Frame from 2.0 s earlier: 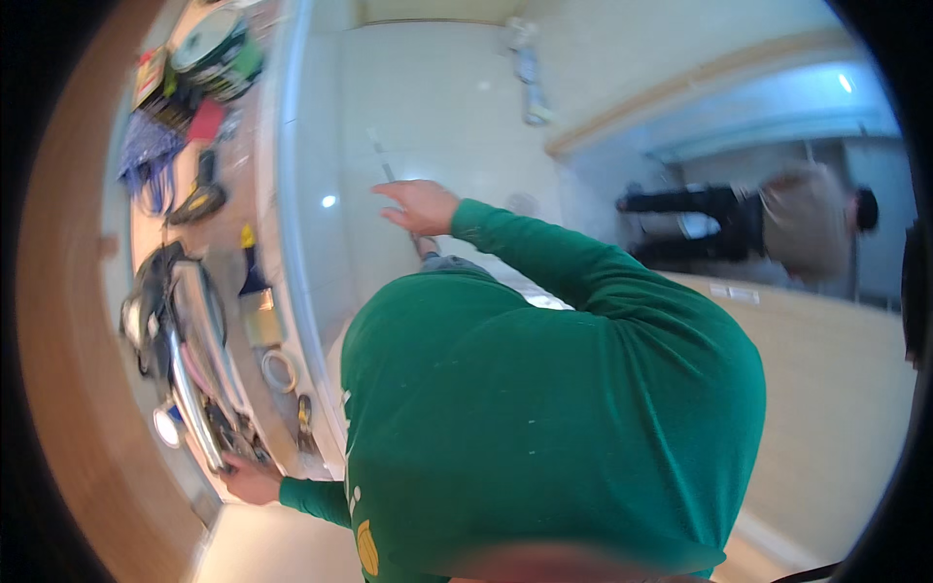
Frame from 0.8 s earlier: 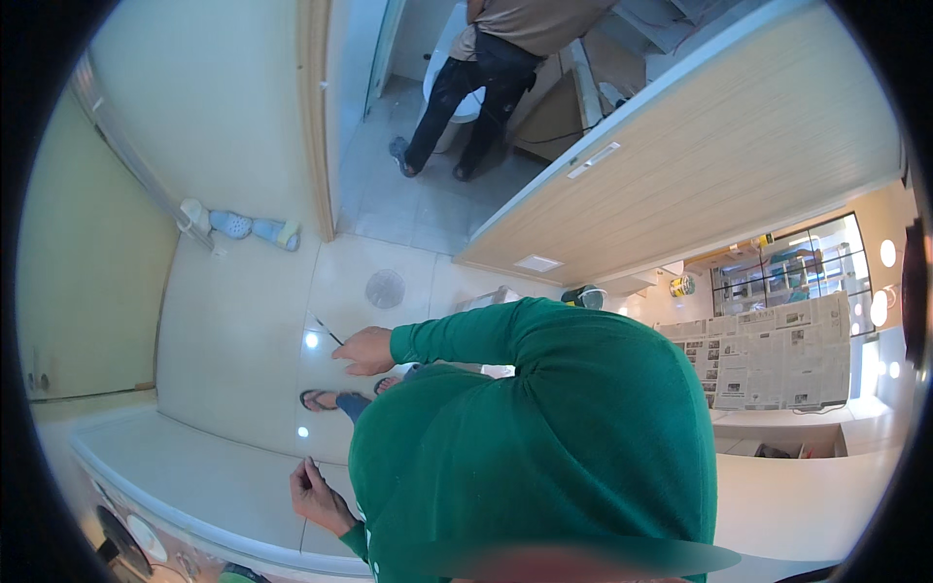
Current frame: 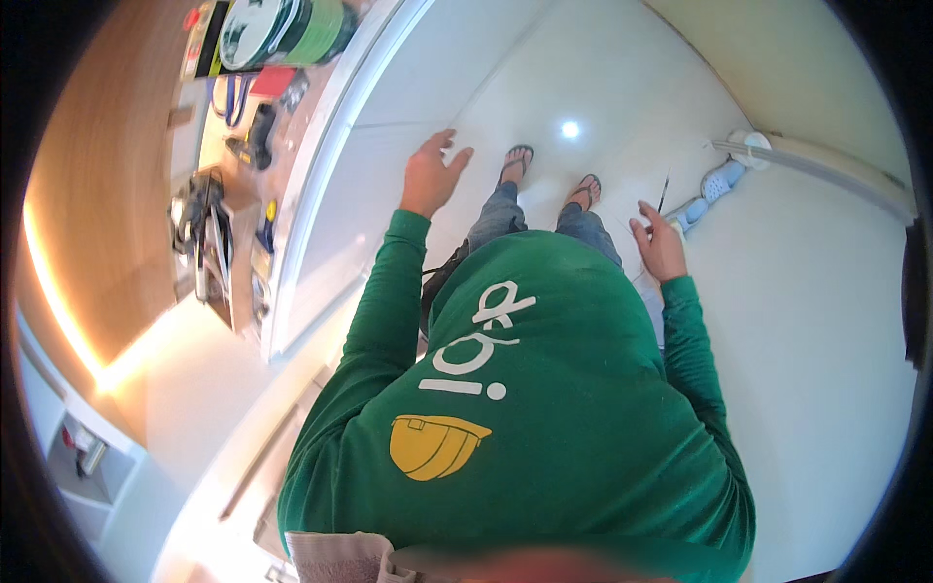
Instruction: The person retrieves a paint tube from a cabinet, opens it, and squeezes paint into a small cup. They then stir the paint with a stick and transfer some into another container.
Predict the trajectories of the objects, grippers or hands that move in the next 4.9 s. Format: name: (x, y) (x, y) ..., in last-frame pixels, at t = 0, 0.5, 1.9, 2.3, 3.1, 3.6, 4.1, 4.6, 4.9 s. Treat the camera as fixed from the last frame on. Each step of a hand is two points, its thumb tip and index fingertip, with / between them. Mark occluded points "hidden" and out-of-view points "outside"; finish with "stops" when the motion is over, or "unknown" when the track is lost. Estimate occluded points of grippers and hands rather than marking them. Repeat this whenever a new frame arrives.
thin black paintbrush: (665, 192) (718, 166) (680, 232) (686, 235) (691, 229) (693, 254) (694, 224) (673, 139) (606, 112)
white left-hinged cabinet door: (364, 182) (352, 188) (372, 231) (395, 235) (359, 199) stops
white right-hinged cabinet door: (437, 66) (437, 66) (437, 66) (437, 66) (437, 66) (548, 38) (505, 73) (432, 67) (432, 67)
left hand: (471, 156)/(451, 137) (401, 108)/(370, 94) (436, 209)/(427, 207) (429, 294)/(419, 288) (504, 149)/(498, 113) (606, 68)/(598, 40) (494, 159)/(481, 125) (470, 221)/(451, 217) (457, 216)/(445, 213)
right hand: (632, 226)/(641, 206) (686, 202)/(694, 184) (654, 252)/(660, 239) (663, 246)/(668, 233) (664, 245)/(670, 232) (664, 268)/(671, 256) (667, 235)/(674, 223) (646, 166)/(650, 148) (591, 155)/(592, 126)

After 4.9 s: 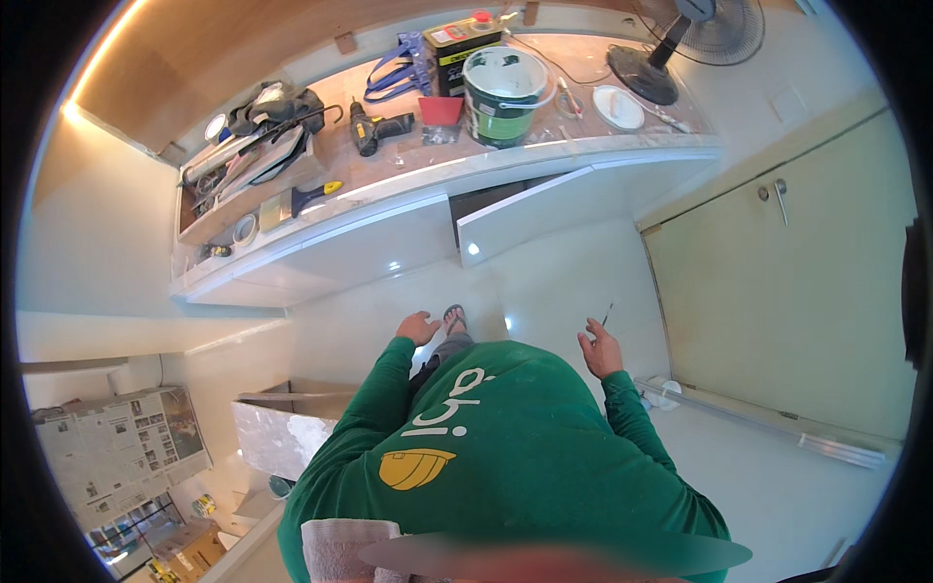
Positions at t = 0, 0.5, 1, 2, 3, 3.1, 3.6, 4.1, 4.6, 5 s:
thin black paintbrush: (606, 313) (481, 200) (401, 137) (224, 285) (215, 345) (221, 338) (364, 302) (388, 340) (351, 375) (283, 365)
left hand: (441, 322)/(427, 315) (438, 266)/(433, 253) (399, 227)/(390, 219) (270, 318)/(268, 307) (285, 363)/(283, 355) (290, 359)/(288, 351) (402, 369)/(396, 356) (417, 425)/(406, 407) (421, 495)/(426, 452) (328, 411)/(341, 391)
right hand: (580, 336)/(589, 318) (493, 262)/(468, 227) (426, 192)/(400, 163) (257, 308)/(233, 306) (256, 362)/(228, 369) (262, 357)/(234, 362) (404, 338)/(378, 329) (422, 381)/(397, 367) (396, 413)/(371, 401) (325, 389)/(302, 374)

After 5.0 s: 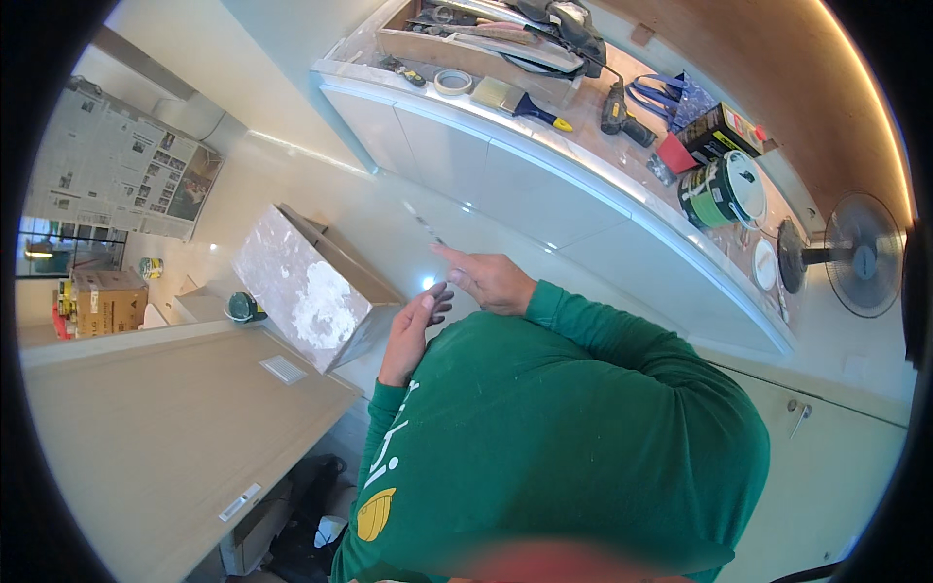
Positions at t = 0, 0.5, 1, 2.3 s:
thin black paintbrush: (424, 224) (375, 188) (316, 174) (559, 231)
white left-hinged cabinet door: (547, 204) (547, 204) (547, 204) (469, 195)
left hand: (428, 299)/(447, 290) (410, 202)/(429, 196) (334, 171)/(354, 169) (554, 212)/(556, 216)
right hand: (449, 280)/(433, 248) (420, 212)/(397, 184) (560, 197)/(564, 171) (536, 267)/(541, 253)

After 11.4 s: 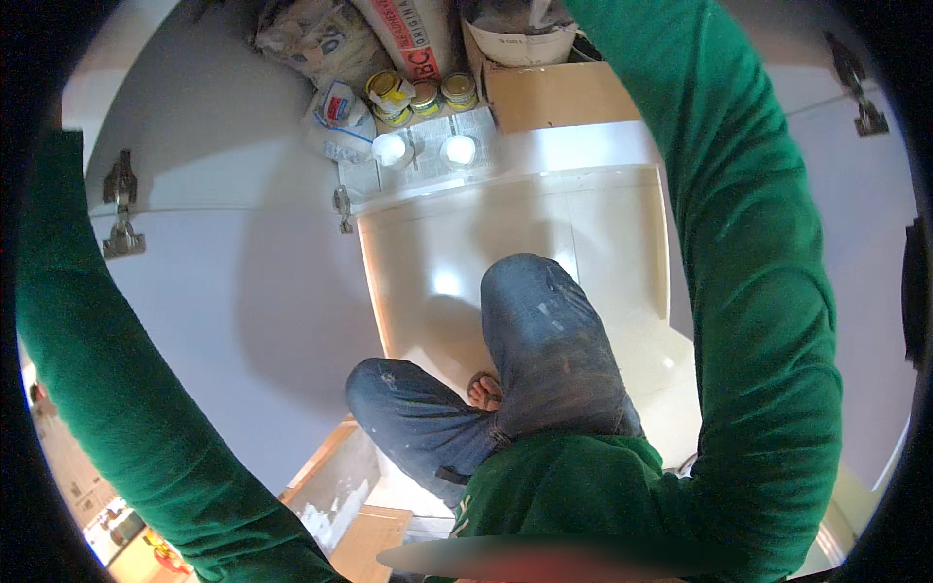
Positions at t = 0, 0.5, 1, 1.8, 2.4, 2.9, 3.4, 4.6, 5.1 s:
thin black paintbrush: hidden hidden hidden (413, 339) (382, 315) (300, 205) (409, 338) (388, 339) (356, 380)
grey caulking gun: hidden (343, 90) (421, 210) (480, 414) (472, 342) (492, 311) (530, 375) (484, 364) (473, 374)
white and yellow sealant tube: hidden (426, 85) (521, 216) (511, 338) (480, 279) (418, 290) (468, 406) (435, 411) (442, 408)
right hand: outside (464, 128)/(477, 106) (578, 274)/(590, 220) (561, 261)/(525, 244) (488, 228)/(480, 223) (371, 253)/(382, 262) (482, 372)/(485, 370) (508, 348)/(487, 345) (489, 367)/(473, 354)

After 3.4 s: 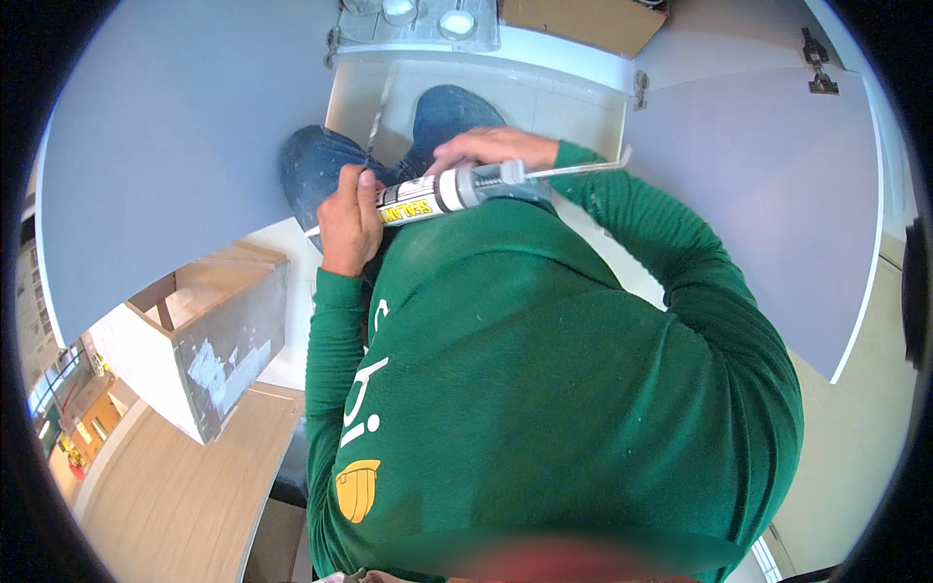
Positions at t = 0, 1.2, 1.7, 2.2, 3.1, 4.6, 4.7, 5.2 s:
thin black paintbrush: (378, 120) (362, 107) (347, 77) outside outside (146, 328) (143, 323) (150, 281)
grey caulking gun: (481, 181) (445, 147) (435, 145) (379, 149) (341, 216) (410, 164) (412, 162) (431, 151)
white and yellow sealant tube: (413, 201) (381, 189) (393, 179) (327, 219) (318, 291) (264, 316) (265, 315) (267, 291)
left hand: (367, 173)/(369, 177) (362, 171)/(357, 167) (356, 122)/(360, 115) (480, 6)/(474, 30) outside/(426, 46) (197, 348)/(217, 314) (201, 343)/(220, 310) (205, 304)/(230, 279)
right hand: (441, 154)/(437, 174) (477, 125)/(449, 139) (458, 129)/(438, 135) (431, 160)/(416, 133) (348, 199)/(322, 172) (469, 130)/(440, 135) (470, 128)/(441, 134) (491, 110)/(461, 117)

